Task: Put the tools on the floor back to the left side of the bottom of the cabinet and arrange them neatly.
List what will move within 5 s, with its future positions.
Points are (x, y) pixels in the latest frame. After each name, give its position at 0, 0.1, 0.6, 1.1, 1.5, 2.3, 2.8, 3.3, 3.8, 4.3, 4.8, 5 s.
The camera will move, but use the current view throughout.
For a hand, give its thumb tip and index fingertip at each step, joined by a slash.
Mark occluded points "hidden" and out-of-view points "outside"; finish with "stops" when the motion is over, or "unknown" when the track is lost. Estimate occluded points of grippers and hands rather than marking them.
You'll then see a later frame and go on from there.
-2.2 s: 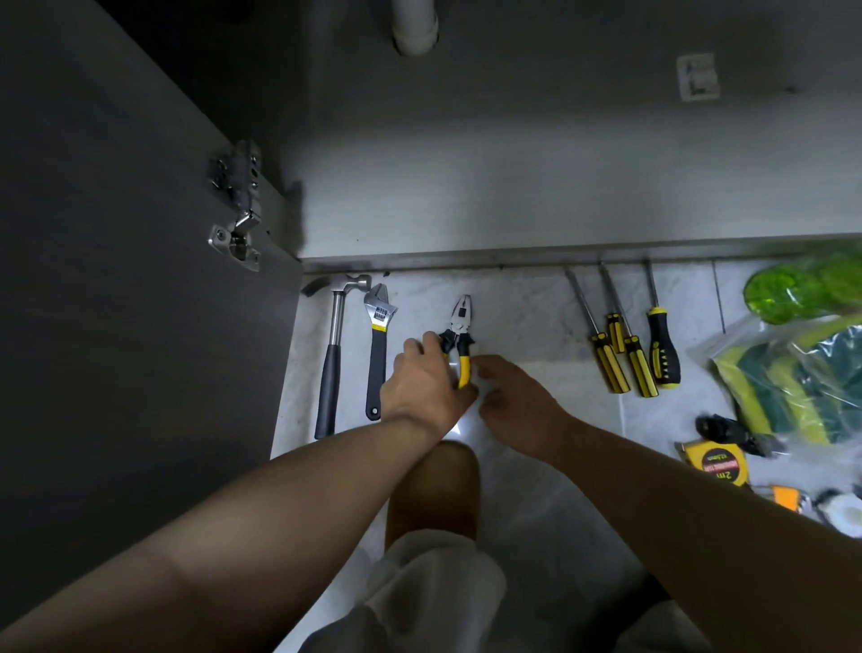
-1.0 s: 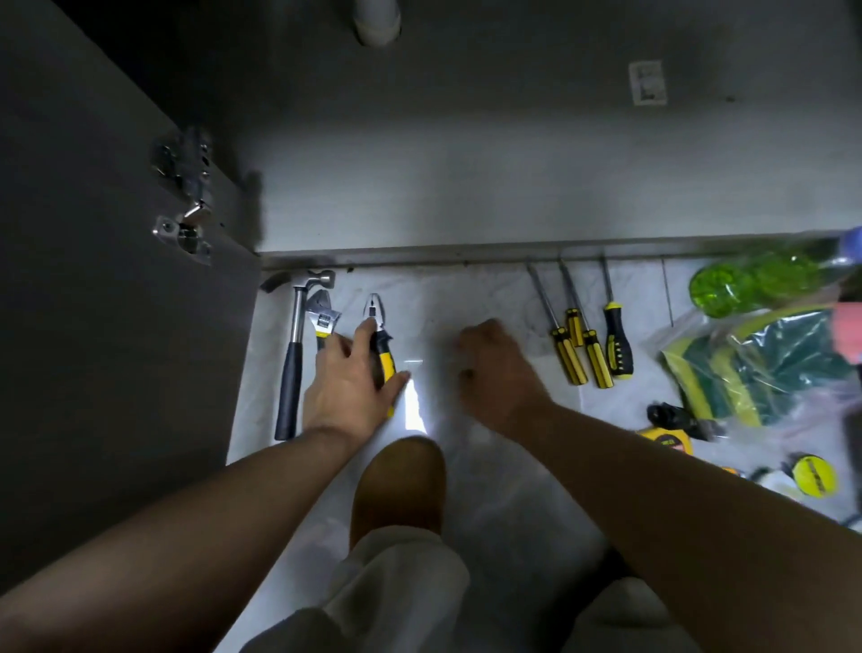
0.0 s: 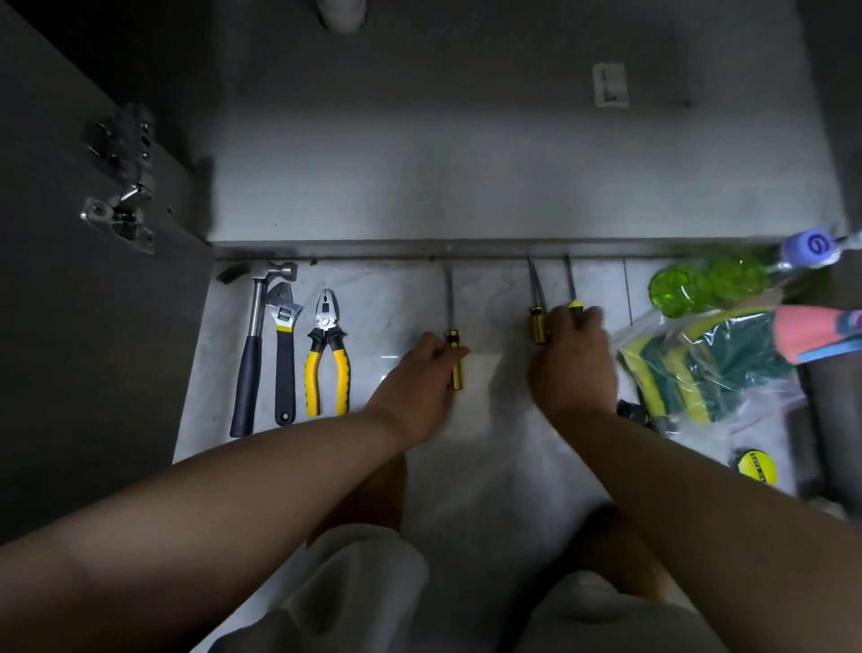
screwdriver with thick black and yellow grip: (575, 307) (574, 311) (481, 341) (371, 330) (375, 324) (361, 320) (360, 329) stops
long yellow striped screwdriver: (453, 331) (452, 332) (456, 332) (452, 335) (401, 334) (397, 331) (399, 333) (382, 330) stops
long yellow striped screwdriver: (544, 312) (544, 312) (544, 312) (544, 312) (544, 312) (550, 330) (427, 341) (406, 327) stops
small yellow striped screwdriver: (536, 310) (536, 310) (536, 310) (536, 310) (536, 310) (536, 310) (536, 310) (536, 310) (496, 315) (452, 338) (479, 342) (479, 342)
left hand: (447, 387)/(467, 345) (449, 387)/(466, 347) (473, 358)/(469, 354) (394, 357)/(365, 345) (378, 372)/(381, 321) (403, 379)/(412, 333) (397, 386)/(408, 340) (388, 388)/(390, 342) (406, 389)/(418, 344) (407, 377)/(423, 345) (595, 401)/(607, 380) (676, 468)/(671, 441)
right hand: (548, 351)/(554, 324) (567, 348)/(587, 326) (473, 389)/(490, 385) (450, 396)/(438, 356) (407, 401)/(397, 358) (532, 375)/(547, 382) (435, 387)/(442, 393) (417, 374)/(427, 366) (492, 355)/(489, 338) (474, 389)/(462, 359) (750, 509)/(732, 489) (703, 572)/(708, 543)

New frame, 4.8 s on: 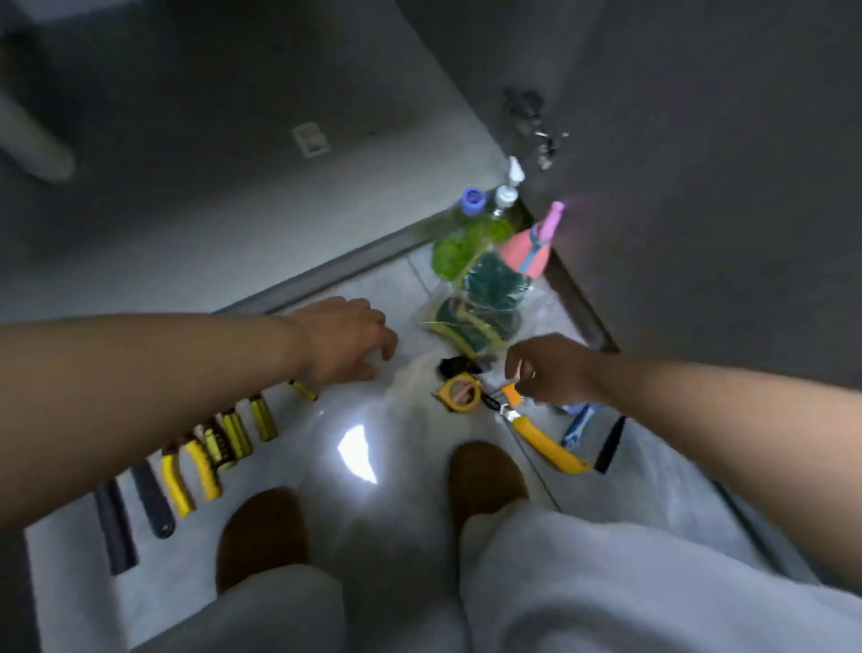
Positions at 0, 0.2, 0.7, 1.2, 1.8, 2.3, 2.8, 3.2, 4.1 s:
small yellow striped screwdriver: (302, 388) (302, 388) (302, 388) (302, 388) (302, 388) (302, 388) (302, 388) (259, 370) (258, 378)
yellow utility knife: (543, 442) (535, 432) (533, 417) (447, 389) (329, 390) (299, 345) (330, 362) (371, 358) (371, 358)
hex key set in orange holder: (512, 393) (512, 393) (512, 393) (511, 392) (496, 400) (521, 381) (387, 351) (401, 367) hidden
left hand: (385, 372)/(395, 352) (461, 389)/(461, 371) (526, 420)/(523, 415) (465, 361)/(460, 378) (340, 394)/(343, 375) (298, 351)/(308, 355) (328, 381)/(322, 353) (294, 409)/(311, 387) (274, 426)/(290, 401)
right hand: (525, 390)/(515, 382) (545, 452)/(543, 429) (517, 437)/(526, 426) (535, 424)/(523, 388) (492, 410)/(514, 395) (519, 385)/(526, 382) (392, 346)/(383, 348) (404, 370)/(399, 351) (381, 380)/(373, 346)

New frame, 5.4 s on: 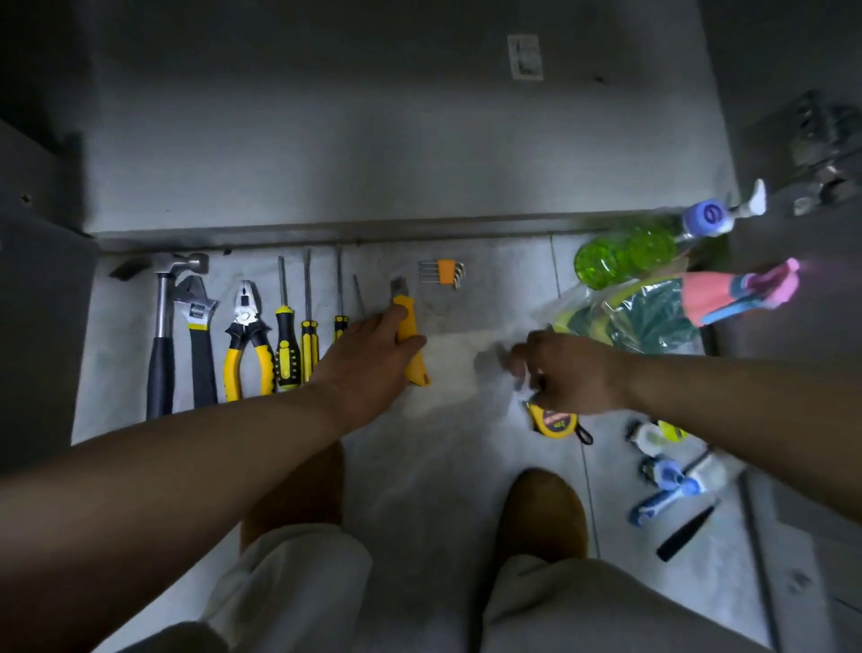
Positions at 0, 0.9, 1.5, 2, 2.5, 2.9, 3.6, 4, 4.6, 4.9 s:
yellow utility knife: (408, 334) (404, 334) (451, 341) stops
yellow tape measure: (555, 419) (443, 336) (449, 337) stops
clear bag of sponges: (630, 316) (630, 316) (630, 316) (643, 332) (617, 348) (641, 339) (551, 283) (571, 279) stops
black plastic connector: (569, 391) (569, 391) (569, 391) (569, 391) (569, 391) (569, 391) (569, 391) (555, 393) (620, 333) (620, 333)
left hand: (408, 375)/(423, 330) (400, 384)/(415, 342) (499, 381)/(517, 364) (594, 392)/(591, 347) (580, 369)/(556, 353) (655, 322)/(591, 290) (558, 274)/(560, 275) (566, 265)/(564, 266) (573, 298)/(550, 253) (579, 288)/(540, 258)
right hand: (536, 397)/(516, 370) (447, 360)/(445, 314) (619, 445)/(612, 430) (666, 355)/(670, 372) (627, 387)/(633, 405) (683, 341)/(700, 345) (598, 299)/(613, 286) (567, 409)/(580, 387) (640, 380)/(649, 369) (666, 429)/(677, 416)

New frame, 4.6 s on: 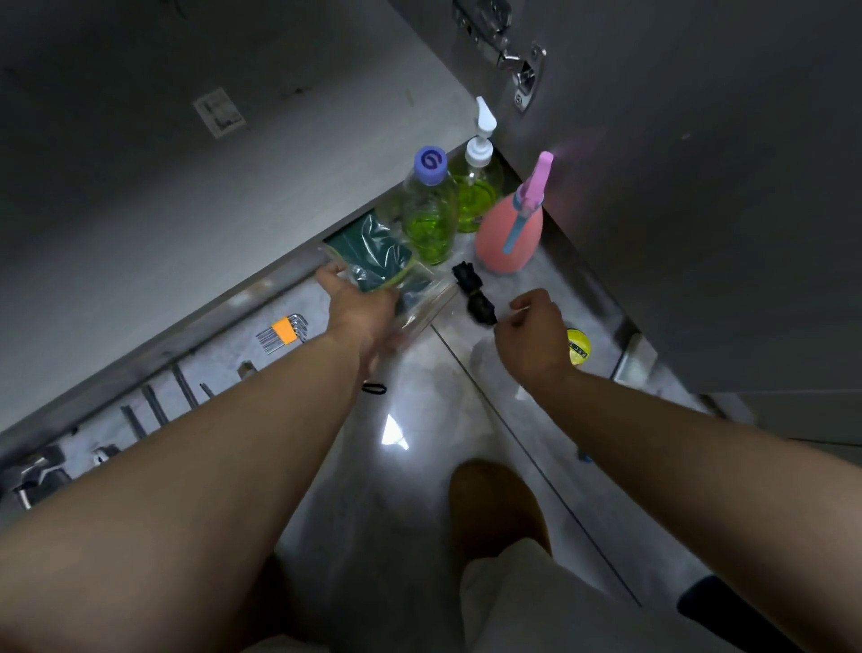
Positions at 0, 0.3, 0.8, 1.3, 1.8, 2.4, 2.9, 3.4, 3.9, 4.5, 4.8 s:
tape roll with yellow label: (576, 346) (572, 343) (553, 284) stops
white faucet adapter: (552, 374) (552, 374) (552, 374) (539, 370) (488, 381) (319, 373) (334, 314) stops
blue faucet adapter: hidden hidden hidden (577, 396) (537, 390) (386, 379) (360, 356) stops
blue and white brush: (630, 370) (630, 370) (630, 370) (630, 370) (630, 370) (630, 370) (630, 370) (623, 393) (597, 387) (507, 355) (497, 347)
left hand: (396, 293)/(351, 265) (390, 284)/(341, 277) (473, 374)/(487, 356) (529, 415)/(547, 381) (469, 426)/(508, 367) (333, 383)/(334, 359) (321, 316)/(322, 303) (435, 371)/(434, 384) (505, 415)/(507, 422) (463, 393)/(469, 390) (449, 384)/(453, 383)
right hand: (507, 329)/(513, 312) (551, 361)/(561, 341) (558, 347)/(554, 309) (582, 391)/(588, 395) (543, 391)/(547, 390) (393, 382)/(385, 386) (380, 384)/(350, 359) (606, 407)/(651, 413) (559, 398)/(579, 413) (548, 398)/(545, 405) (612, 440)/(663, 442)

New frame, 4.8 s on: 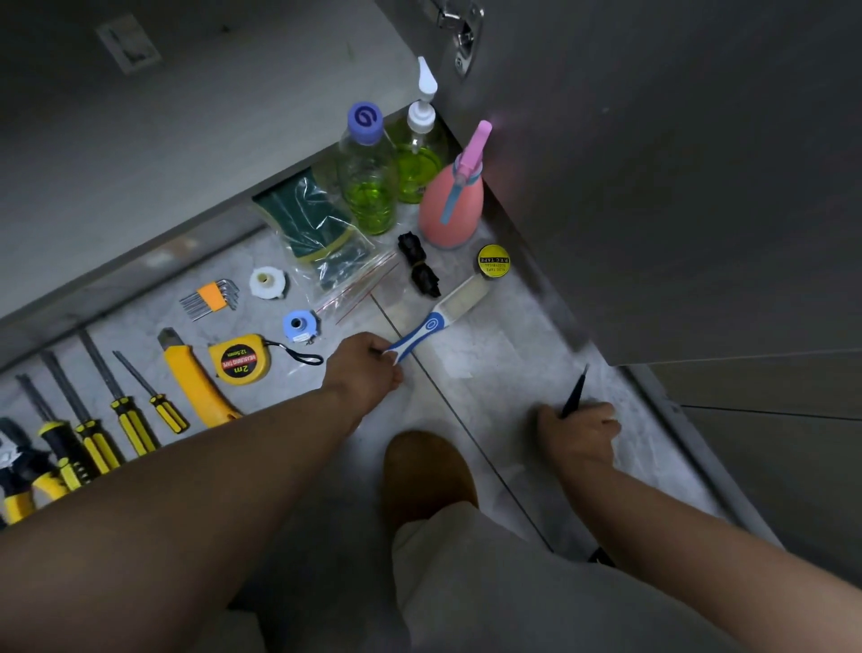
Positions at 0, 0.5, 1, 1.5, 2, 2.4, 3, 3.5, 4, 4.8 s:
claw hammer with black grip: outside outside outside outside outside outside outside (26, 463) outside hidden
blue and white brush: (436, 320) (406, 332) stops
black tweezers: (574, 397) (344, 406) (139, 467) (220, 419) (266, 401) (294, 390) stops
left hand: (388, 356)/(392, 355) (334, 383)/(340, 369) (155, 447)/(164, 391) (194, 467)/(195, 392) outside outside outside outside outside unknown
right hand: (542, 412)/(587, 413) (397, 409)/(406, 395) (293, 419)/(284, 398) (303, 399)/(282, 364) (199, 454)/(187, 423) (105, 503)/(89, 506) outside (10, 456)/(6, 467) outside unknown

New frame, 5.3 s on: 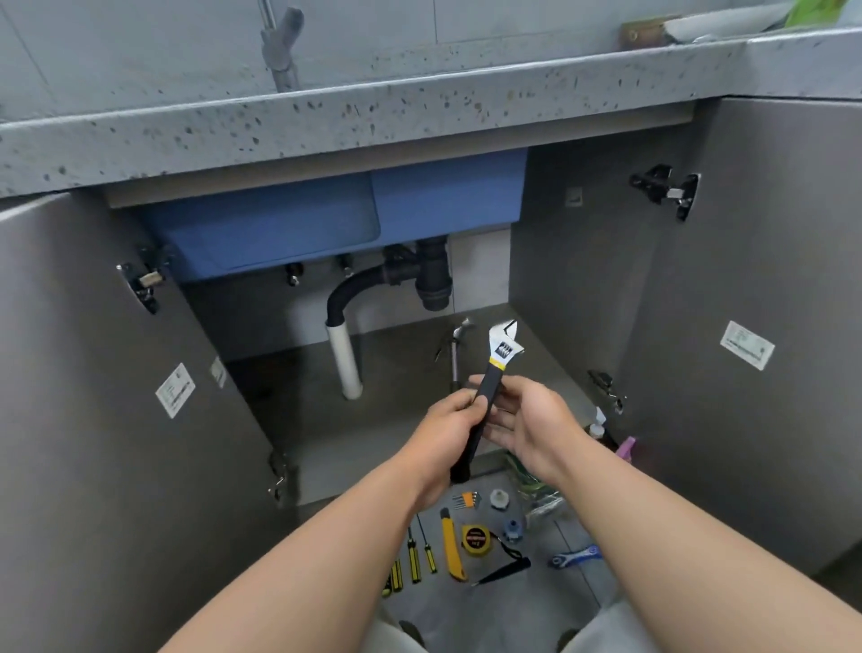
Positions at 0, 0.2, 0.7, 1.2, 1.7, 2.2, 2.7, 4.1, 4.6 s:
claw hammer with black grip: (455, 370) (428, 380) (339, 431) (310, 444) stops
adjustable wrench: (486, 392) (468, 406) (429, 422) (415, 441) (411, 453) (405, 453) (367, 447) (322, 445) (322, 445)
left hand: (486, 398)/(505, 412) (467, 398)/(481, 410) (344, 441)/(343, 445) (317, 449)/(309, 454) (305, 459)/(302, 434) (336, 452)/(340, 439) (372, 449)/(380, 448) (366, 557)/(351, 549) (355, 579)/(362, 579)
right hand: (497, 385)/(471, 383) (470, 390)/(463, 394) (425, 414)/(417, 422) (407, 438)/(405, 443) (408, 448)/(398, 452) (401, 453)/(393, 449) (393, 448)/(386, 430) (412, 507)/(402, 507) (397, 558)/(387, 556)

